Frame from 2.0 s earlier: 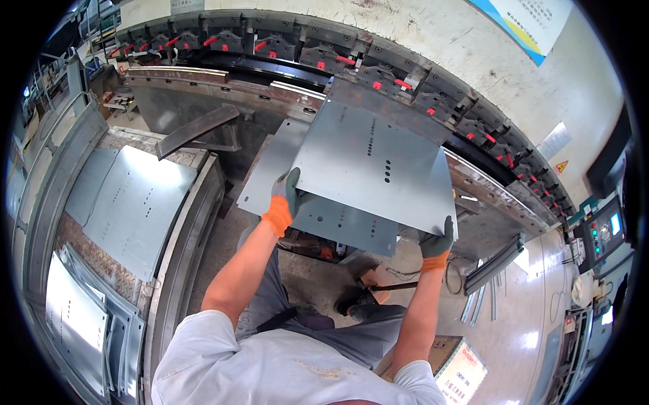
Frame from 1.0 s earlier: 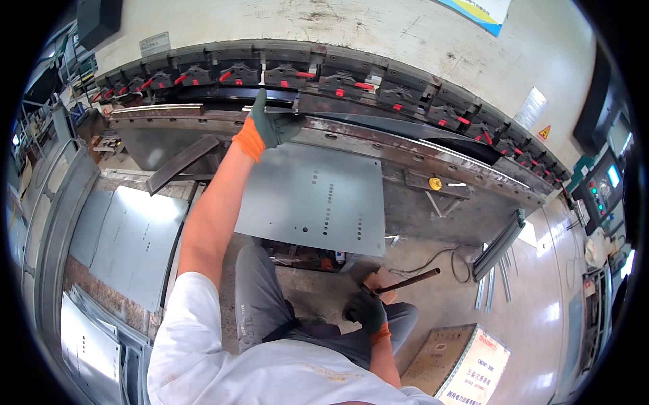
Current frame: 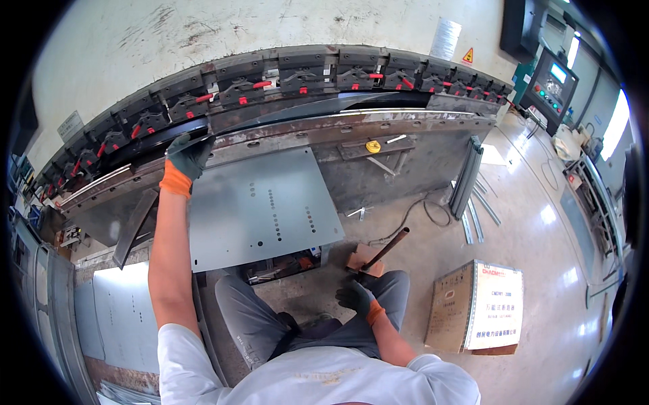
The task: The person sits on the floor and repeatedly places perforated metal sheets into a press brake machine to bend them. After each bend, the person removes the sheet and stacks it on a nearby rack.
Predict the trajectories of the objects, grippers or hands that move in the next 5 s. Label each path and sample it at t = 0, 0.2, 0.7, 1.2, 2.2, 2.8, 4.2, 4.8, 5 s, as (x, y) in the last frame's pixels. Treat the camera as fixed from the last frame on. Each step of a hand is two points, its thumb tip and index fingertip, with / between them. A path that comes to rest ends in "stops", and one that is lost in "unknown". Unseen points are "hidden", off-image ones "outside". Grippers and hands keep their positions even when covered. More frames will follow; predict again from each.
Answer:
perforated metal sheet: (299, 109) (279, 143) (318, 204) (325, 211) (264, 192) (263, 191) (256, 192) (261, 122) (261, 122)
left hand: (188, 135)/(199, 127) (189, 154)/(199, 150) (281, 235)/(292, 228) (259, 220)/(259, 212) (234, 245)/(240, 238) (233, 245)/(237, 236) (231, 242)/(240, 235) (182, 202)/(218, 182) (152, 168)/(199, 154)
right hand: (355, 283)/(343, 284) (353, 283)/(341, 285) (351, 260)/(340, 252) (376, 257)/(374, 248) (353, 196)/(350, 198) (353, 195)/(349, 197) (355, 194)/(350, 193) (391, 212)/(366, 215) (390, 251)/(366, 252)

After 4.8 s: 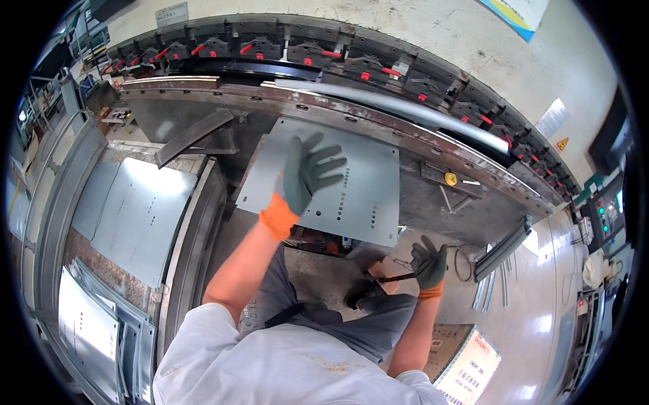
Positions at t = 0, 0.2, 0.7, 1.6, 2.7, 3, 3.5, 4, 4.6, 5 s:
perforated metal sheet: (401, 107) (401, 107) (413, 107) (409, 102) (407, 209) (370, 189) (365, 161) (368, 157) stops
left hand: (288, 137)/(324, 136) (273, 87)/(320, 101) (261, 71)/(308, 85) (287, 50)/(325, 70) (331, 153)/(340, 155) (266, 169)/(287, 169) (278, 160)/(302, 162) (286, 161)/(306, 162) stops
right hand: (446, 246)/(424, 237) (426, 279)/(405, 269) (392, 287)/(379, 280) (382, 285)/(366, 281) (427, 285)/(426, 279) (427, 261)/(425, 258) (446, 210)/(442, 207) (445, 207)/(444, 199) stops

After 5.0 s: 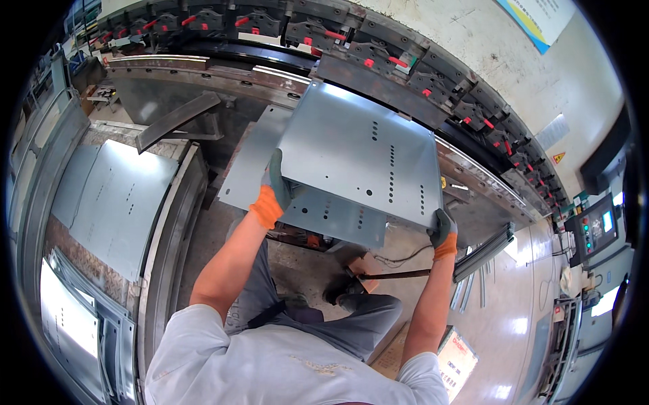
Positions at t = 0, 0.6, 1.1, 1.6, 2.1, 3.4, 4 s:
perforated metal sheet: (367, 154) (365, 155) (415, 112) (404, 115) (411, 112) (362, 123) hidden
left hand: (277, 149)/(295, 152) (277, 145)/(299, 147) (390, 145)/(392, 87) (381, 105)/(380, 82) (379, 103)/(376, 79) (316, 100)/(317, 69) unknown
right hand: (440, 210)/(437, 202) (458, 203)/(447, 200) (430, 268)/(412, 258) (335, 280)/(325, 277) (329, 271)/(318, 272) (332, 277)/(331, 272) (308, 267)/(306, 270)

